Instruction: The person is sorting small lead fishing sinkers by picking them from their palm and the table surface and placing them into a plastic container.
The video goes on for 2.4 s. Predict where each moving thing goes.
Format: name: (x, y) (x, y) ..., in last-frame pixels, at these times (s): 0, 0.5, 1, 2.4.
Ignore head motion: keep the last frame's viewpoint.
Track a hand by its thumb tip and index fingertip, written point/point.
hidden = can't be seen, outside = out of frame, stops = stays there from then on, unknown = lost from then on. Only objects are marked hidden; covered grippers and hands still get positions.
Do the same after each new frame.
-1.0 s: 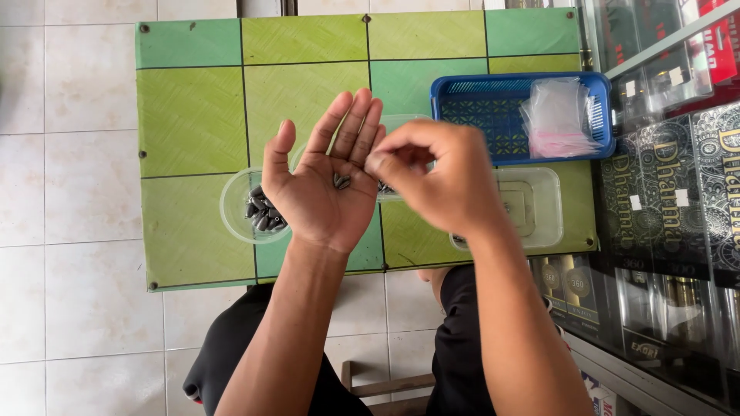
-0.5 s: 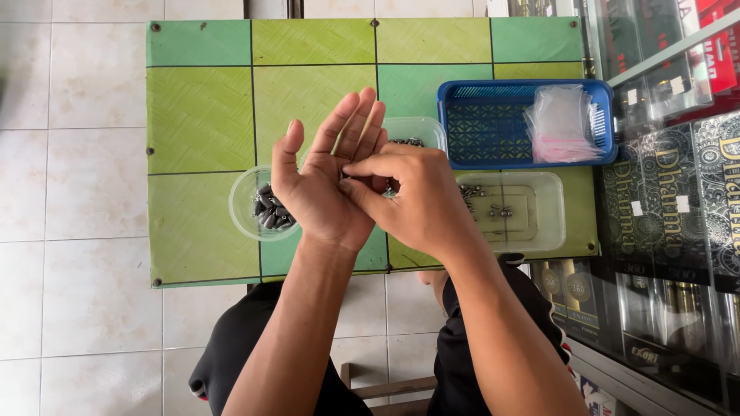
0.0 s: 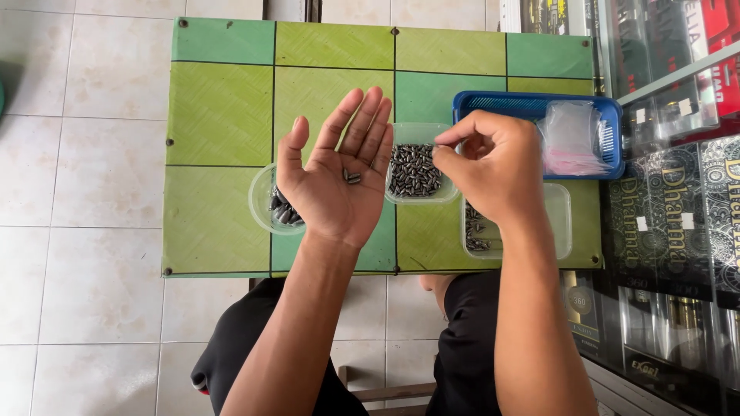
small lead sinker: (351, 174) (372, 166) (392, 157) hidden
left hand: (306, 121)/(361, 95) (339, 133)/(388, 113) (320, 126)/(372, 104) (319, 127)/(374, 104)
right hand: (441, 150)/(437, 151) (367, 191)/(356, 187) (405, 155)/(388, 144) (394, 176)/(387, 155)

